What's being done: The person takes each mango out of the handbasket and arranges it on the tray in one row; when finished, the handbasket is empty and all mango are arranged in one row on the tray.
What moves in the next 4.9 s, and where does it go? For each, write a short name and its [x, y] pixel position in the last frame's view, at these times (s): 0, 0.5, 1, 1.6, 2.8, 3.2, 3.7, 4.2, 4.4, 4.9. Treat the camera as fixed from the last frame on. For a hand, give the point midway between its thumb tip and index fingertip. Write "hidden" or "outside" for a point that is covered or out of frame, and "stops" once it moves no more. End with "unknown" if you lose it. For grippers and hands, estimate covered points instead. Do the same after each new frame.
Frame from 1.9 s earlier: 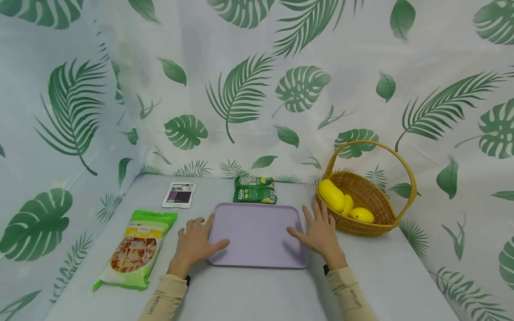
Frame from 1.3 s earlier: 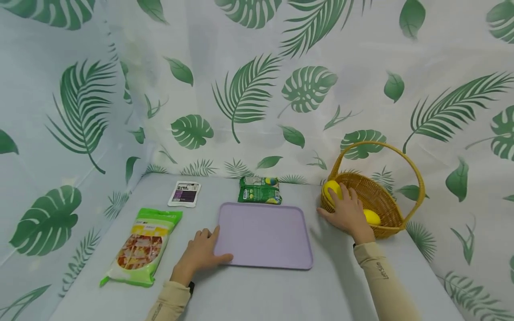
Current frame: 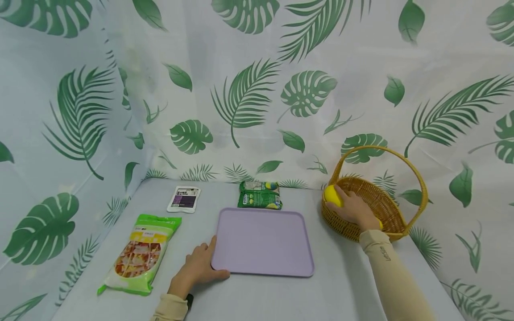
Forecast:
yellow mango: [333, 197] [334, 197] [334, 195] [329, 199] [306, 205] [295, 206] [277, 214] [256, 217] [247, 218] [232, 219]
right hand: [339, 194] [339, 194] [340, 192] [333, 193] [311, 203] [300, 204] [282, 212] [261, 215] [253, 216] [238, 217]

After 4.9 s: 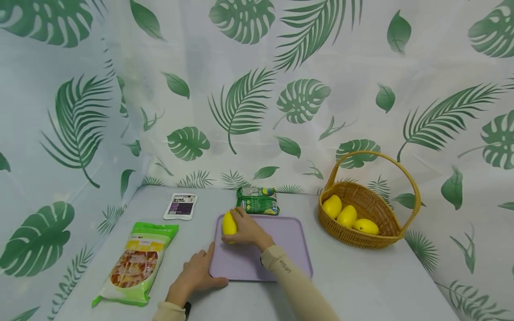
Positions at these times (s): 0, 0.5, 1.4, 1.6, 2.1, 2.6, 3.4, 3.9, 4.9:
right hand: [236, 222] [230, 222] [252, 213] [265, 213] [309, 207] [345, 205] [372, 215] stops

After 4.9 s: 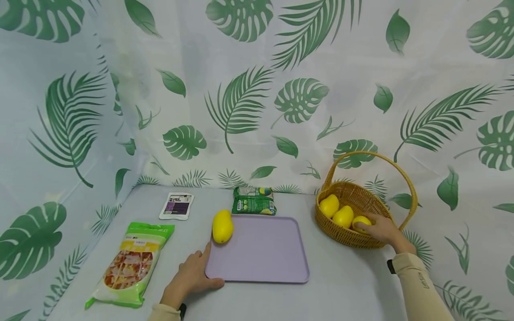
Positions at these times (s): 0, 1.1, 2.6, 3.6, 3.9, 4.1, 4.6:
yellow mango: [362, 224] [349, 209] [277, 217] [247, 224] [244, 226] stops
right hand: [367, 218] [353, 205] [280, 215] [251, 224] [248, 226] stops

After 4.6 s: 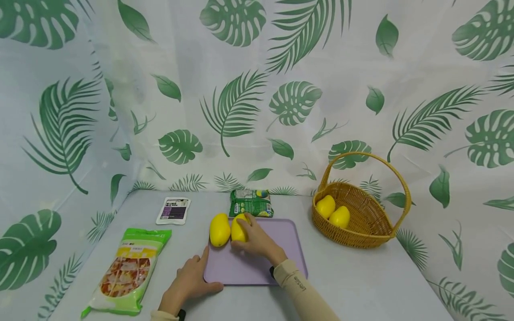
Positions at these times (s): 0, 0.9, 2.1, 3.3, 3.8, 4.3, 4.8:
right hand: [243, 231] [253, 227] [311, 213] [348, 215] stops

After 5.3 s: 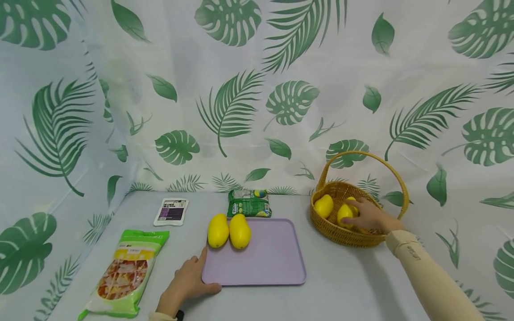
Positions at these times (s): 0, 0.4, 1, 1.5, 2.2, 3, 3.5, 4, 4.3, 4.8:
yellow mango: [347, 213] [346, 210] [332, 212] [312, 214] [278, 227] [259, 229] stops
right hand: [350, 210] [350, 207] [340, 209] [319, 212] [285, 222] [266, 225] [264, 225] [269, 223] [276, 223] [287, 217]

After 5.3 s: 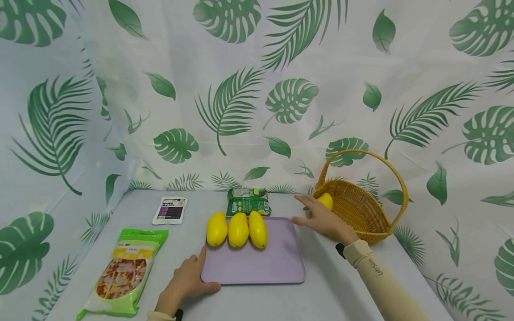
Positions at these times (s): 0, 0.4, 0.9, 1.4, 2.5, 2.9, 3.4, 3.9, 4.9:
yellow mango: [324, 202] [324, 202] [323, 204] [323, 205] [323, 204] [328, 206] [337, 205] [338, 204] [304, 217]
right hand: [301, 208] [319, 200] [330, 197] [329, 201] [328, 205] [334, 206] [341, 202] [345, 201] [313, 217]

